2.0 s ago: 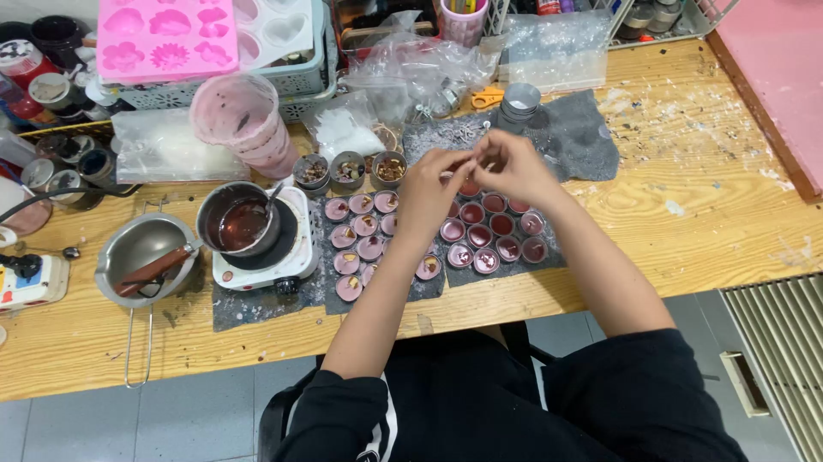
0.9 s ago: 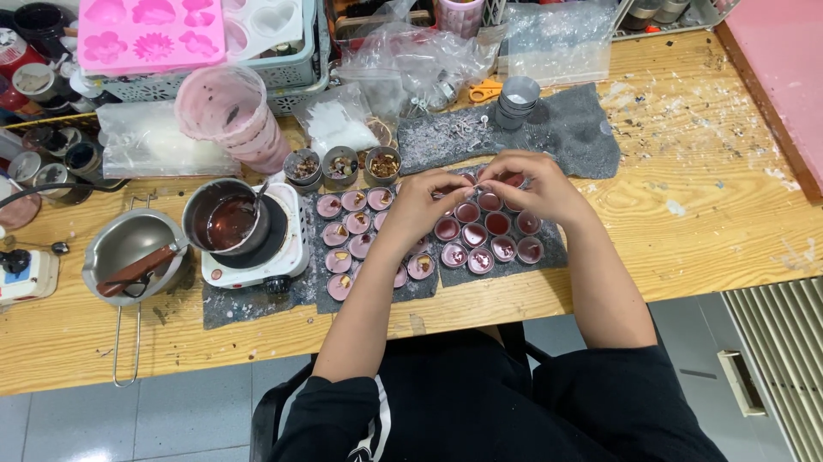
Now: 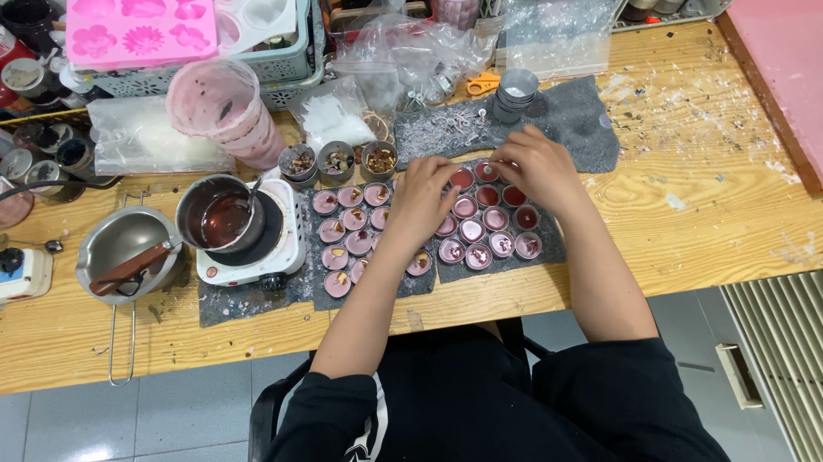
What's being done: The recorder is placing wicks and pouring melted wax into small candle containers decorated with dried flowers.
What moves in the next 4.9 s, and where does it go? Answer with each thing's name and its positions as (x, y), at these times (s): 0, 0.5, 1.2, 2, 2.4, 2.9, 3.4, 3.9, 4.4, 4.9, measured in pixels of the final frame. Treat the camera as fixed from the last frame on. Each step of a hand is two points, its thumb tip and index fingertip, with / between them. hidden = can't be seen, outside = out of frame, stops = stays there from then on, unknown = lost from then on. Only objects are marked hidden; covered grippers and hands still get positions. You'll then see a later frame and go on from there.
small white candle wick with metal tab: hidden hidden hidden hidden (452, 100) (470, 166) (470, 176) (461, 196) stops
left hand: (458, 192)/(457, 168) (466, 199)/(464, 174) (432, 144)/(439, 128) (433, 146)/(434, 140) (444, 137)/(440, 106) (460, 177)/(462, 161) (467, 187)/(467, 177) (447, 204)/(454, 192) stops
right hand: (494, 170)/(498, 163) (491, 171)/(495, 165) (473, 134)/(468, 115) (452, 106)/(449, 100) (466, 103)/(468, 96) (479, 170)/(477, 160) (479, 175)/(478, 170) (469, 210)/(478, 204) (468, 215)/(470, 207) (470, 208)/(471, 198)

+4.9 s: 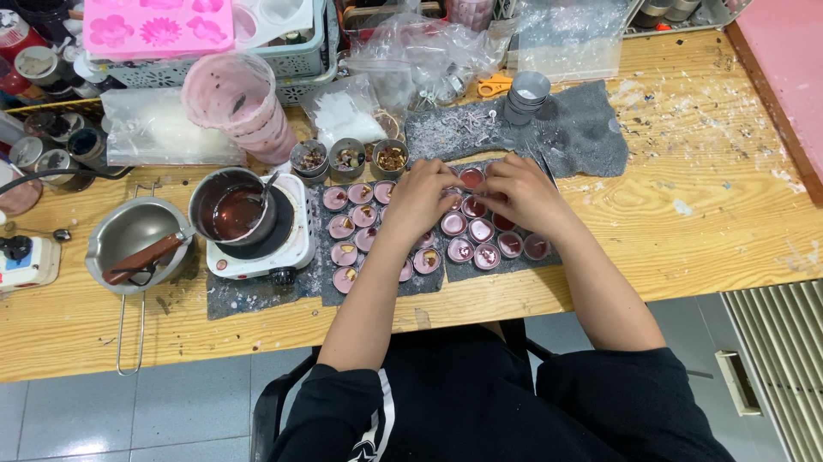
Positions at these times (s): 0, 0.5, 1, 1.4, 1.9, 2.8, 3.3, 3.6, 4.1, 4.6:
small white candle wick with metal tab: hidden hidden hidden hidden (450, 83) (486, 197) (489, 202) (505, 205) (507, 217) hidden
left hand: (458, 202)/(460, 187) (439, 152)/(440, 129) (440, 130)/(438, 123) (437, 131)/(437, 122) (447, 128)/(443, 105) (475, 198)/(485, 196) (477, 200)/(487, 201) (468, 187)/(483, 178) (481, 212)/(490, 195) (457, 187)/(459, 170)
right hand: (480, 205)/(482, 195) (468, 137)/(462, 125) (461, 104)/(457, 97) (453, 106)/(452, 101) (451, 85)/(456, 81) (500, 201)/(498, 190) (499, 208)/(497, 198) (508, 210)/(511, 202) (514, 226)/(516, 222) (532, 194)/(530, 181)

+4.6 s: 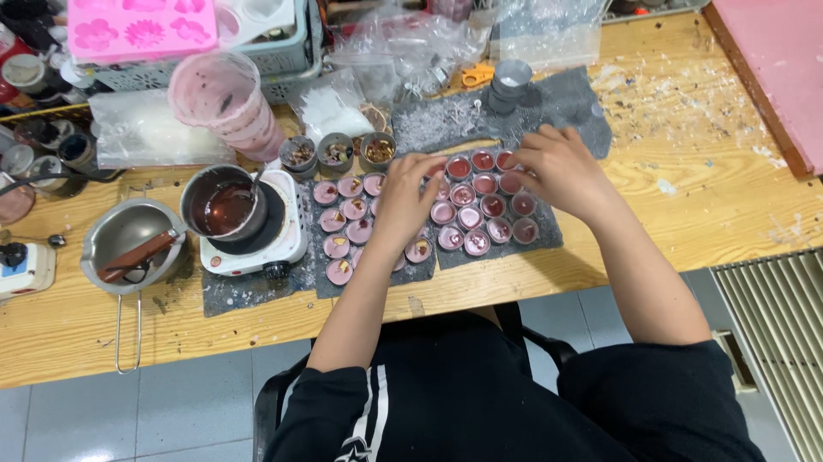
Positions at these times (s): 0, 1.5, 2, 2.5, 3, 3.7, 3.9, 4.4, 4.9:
small white candle wick with metal tab: hidden (460, 116) (455, 160) (455, 171) (464, 181) (466, 219) (466, 219) hidden hidden
left hand: (441, 177)/(442, 160) (450, 121)/(453, 92) (450, 170)/(452, 154) (453, 181)/(452, 167) (462, 189)/(464, 176) (451, 203)/(458, 189) (449, 200)/(455, 188) (435, 172)/(437, 159) (442, 139)/(446, 128)
right hand: (515, 181)/(512, 168) (468, 114)/(466, 121) (461, 170)/(455, 159) (461, 175)/(466, 171) (469, 185)/(474, 176) (474, 223)/(473, 218) (474, 225)/(476, 220) (495, 175)/(498, 168) (466, 115)/(455, 114)

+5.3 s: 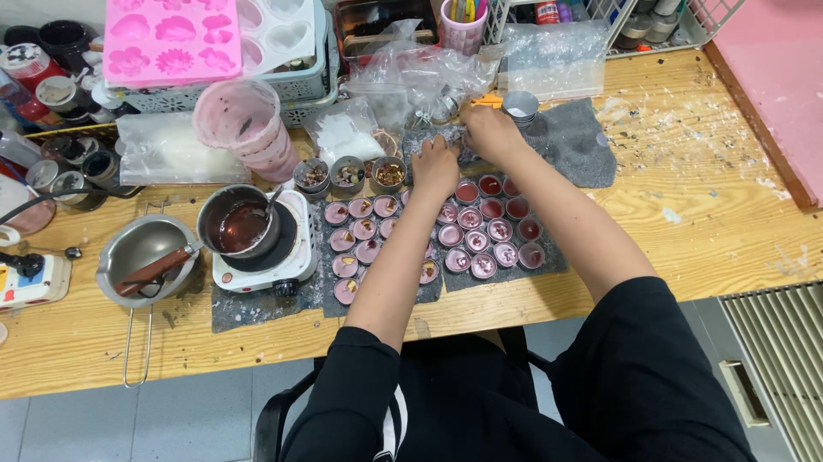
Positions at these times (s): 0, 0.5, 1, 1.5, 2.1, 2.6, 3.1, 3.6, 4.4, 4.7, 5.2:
small white candle wick with metal tab: hidden hidden hidden (469, 127) (469, 128) (485, 189) (525, 200) (520, 209) hidden hidden hidden
left hand: (449, 165)/(457, 150) (450, 164)/(458, 146) (451, 163)/(457, 146) (448, 167)/(456, 144) (464, 137)/(463, 134) (483, 199)/(489, 188) (494, 220)/(498, 196) (502, 218)/(507, 197) (447, 155)/(451, 141) (448, 158)/(450, 148) (462, 147)/(465, 148)
right hand: (468, 137)/(465, 125) (474, 126)/(475, 127) (476, 124)/(479, 123) (470, 133)/(471, 128) (479, 127)/(478, 126) (497, 189)/(494, 184) (528, 207)/(532, 199) (526, 217)/(528, 209) (462, 141)/(463, 135) (463, 141)/(462, 135) (472, 161)/(473, 151)

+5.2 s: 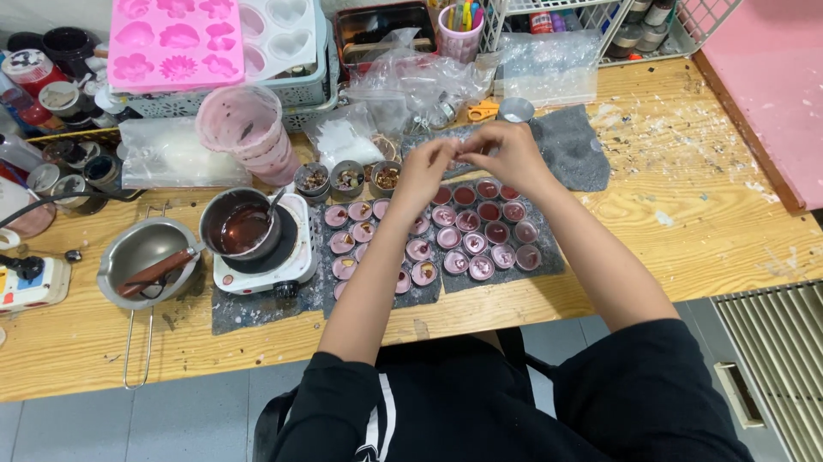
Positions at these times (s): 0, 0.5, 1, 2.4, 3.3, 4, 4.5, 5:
small white candle wick with metal tab: (457, 151) (459, 201) (461, 219) hidden hidden hidden hidden hidden
small white candle wick with metal tab: hidden hidden hidden hidden hidden (471, 155) (474, 193) (443, 190)
left hand: (454, 144)/(457, 146) (457, 210)/(463, 195) (461, 234)/(465, 220) (438, 179)/(442, 162) (456, 177)/(459, 159) (472, 162)/(469, 147) (468, 206)/(473, 195) (426, 201)/(429, 186)
right hand: (463, 156)/(464, 148) (471, 207)/(462, 197) (466, 222)/(479, 209) (468, 144)/(461, 132) (475, 149)/(477, 148) (477, 164)/(475, 153) (482, 198)/(484, 190) (451, 196)/(453, 191)

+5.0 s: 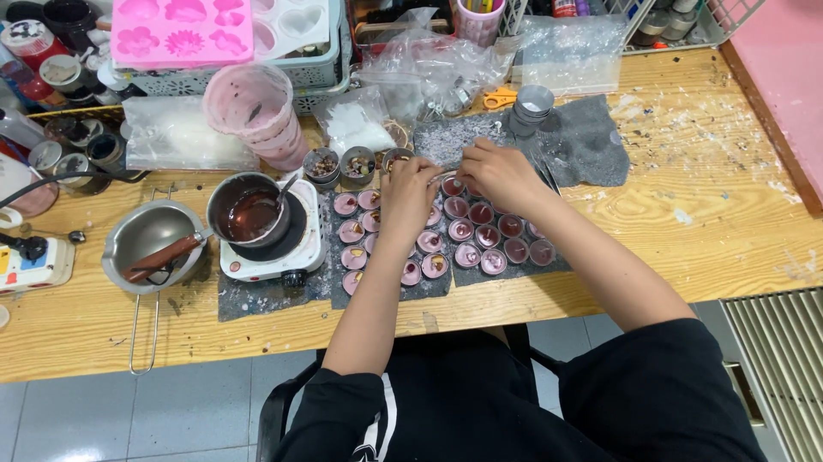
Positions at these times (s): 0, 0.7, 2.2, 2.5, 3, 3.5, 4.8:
small white candle wick with metal tab: hidden hidden (487, 114) (506, 162) (512, 195) (509, 200) hidden
left hand: (437, 187)/(440, 172) (438, 188)/(439, 170) (486, 119)/(488, 108) (499, 168)/(501, 152) (507, 203)/(508, 190) (490, 210)/(498, 195) (467, 147)/(472, 142)
right hand: (464, 182)/(466, 177) (472, 166)/(463, 156) (490, 118)/(494, 115) (511, 165)/(508, 161) (519, 196)/(521, 188) (513, 208)/(510, 197) (489, 114)/(492, 113)

